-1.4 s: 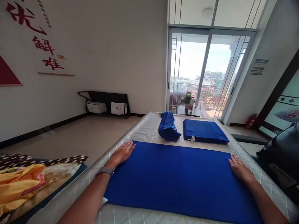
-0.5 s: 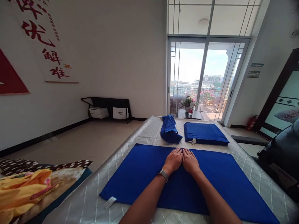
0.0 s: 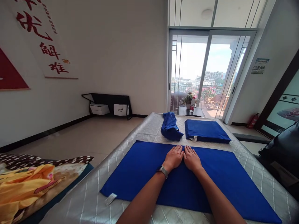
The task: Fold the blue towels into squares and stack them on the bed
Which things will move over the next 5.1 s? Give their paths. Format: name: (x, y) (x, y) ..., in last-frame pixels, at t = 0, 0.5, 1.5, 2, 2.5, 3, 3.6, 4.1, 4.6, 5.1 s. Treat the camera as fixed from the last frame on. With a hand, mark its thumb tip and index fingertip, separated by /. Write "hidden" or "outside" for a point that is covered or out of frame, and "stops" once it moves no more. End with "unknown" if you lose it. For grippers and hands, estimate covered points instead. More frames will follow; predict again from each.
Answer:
left hand: (183, 153)/(183, 148) (171, 149)/(172, 144) (139, 144)/(136, 140) (187, 163)/(187, 154) (188, 166)/(183, 155) (162, 169)/(157, 157) (140, 182)/(138, 165) (188, 190)/(182, 173) (145, 189)/(143, 171) (129, 190)/(125, 172)
right hand: (184, 153)/(185, 147) (189, 153)/(191, 147) (227, 155)/(228, 150) (187, 163)/(185, 154) (185, 165)/(187, 155) (209, 173)/(212, 163) (222, 184)/(224, 175) (182, 189)/(182, 173) (224, 200)/(227, 182) (248, 206)/(243, 193)

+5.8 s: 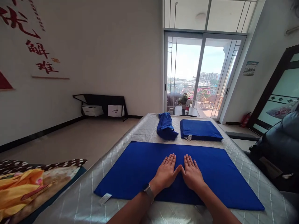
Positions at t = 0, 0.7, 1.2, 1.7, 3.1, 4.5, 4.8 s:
left hand: (179, 167)/(177, 156) (140, 166)/(137, 157) (145, 159)/(142, 150) (178, 151)/(175, 145) (136, 143)/(135, 140) (132, 142)/(133, 141) (132, 142)/(133, 141)
right hand: (180, 166)/(184, 157) (224, 175)/(224, 166) (210, 165)/(210, 157) (177, 152)/(180, 145) (219, 154)/(221, 150) stops

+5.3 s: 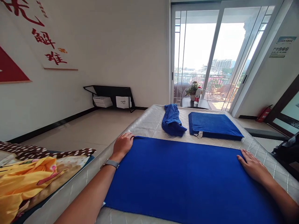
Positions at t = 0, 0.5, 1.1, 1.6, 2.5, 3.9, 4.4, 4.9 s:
left hand: (134, 137)/(135, 137) (132, 137)/(134, 136) (134, 137)/(137, 134) (134, 138)/(138, 133) (175, 150)/(178, 148) (181, 150)/(183, 143) (178, 148)/(178, 141) (149, 144)/(151, 138)
right hand: (239, 158)/(241, 150) (239, 157)/(241, 150) (239, 157)/(241, 150) (239, 157)/(241, 150) (227, 156)/(226, 148) (197, 153)/(200, 145) (221, 156)/(221, 148) (230, 157)/(229, 149)

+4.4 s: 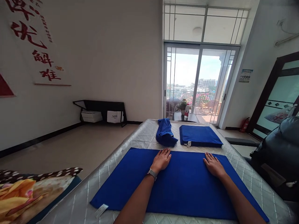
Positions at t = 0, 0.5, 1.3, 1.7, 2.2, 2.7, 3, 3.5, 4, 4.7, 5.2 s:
left hand: (170, 156)/(170, 150) (144, 155)/(145, 149) (135, 152)/(135, 148) (140, 151)/(137, 147) (179, 172)/(179, 161) (179, 172)/(178, 161) (173, 172)/(170, 162) (128, 182)/(129, 169) (132, 180)/(130, 168) (173, 200)/(169, 181) unknown
right hand: (204, 160)/(205, 154) (212, 161)/(212, 155) (218, 159)/(219, 154) (216, 158)/(217, 153) (177, 170)/(178, 161) (178, 171)/(180, 161) (186, 172)/(190, 162) (230, 185)/(231, 174) (216, 188)/(212, 177) (182, 197)/(184, 180) (239, 204)/(236, 190)

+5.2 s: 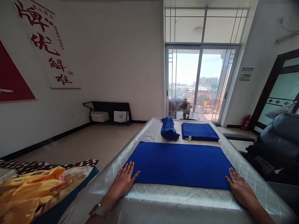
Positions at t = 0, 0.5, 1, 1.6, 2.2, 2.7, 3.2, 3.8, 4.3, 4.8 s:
right hand: (228, 182)/(228, 173) (229, 184)/(226, 176) (229, 182)/(229, 171) (179, 160)/(181, 153) (186, 161)/(189, 154) (224, 169)/(226, 165) (200, 156)/(201, 151) (181, 151)/(184, 146) (215, 151)/(217, 148) (217, 152)/(219, 148)

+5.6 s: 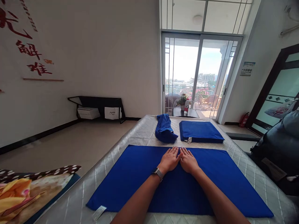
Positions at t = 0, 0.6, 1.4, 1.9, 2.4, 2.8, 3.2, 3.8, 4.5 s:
left hand: (181, 155)/(179, 148) (145, 149)/(144, 145) (137, 148)/(134, 144) (138, 148)/(135, 143) (139, 146)/(135, 141) (174, 154)/(174, 147) (179, 155)/(178, 147) (146, 150)/(145, 145) (138, 150)/(135, 144)
right hand: (180, 155)/(181, 149) (221, 157)/(221, 151) (222, 156)/(223, 151) (223, 157)/(223, 151) (224, 156)/(224, 150) (189, 155)/(189, 148) (177, 155)/(179, 148) (220, 157)/(220, 151) (225, 157)/(225, 151)

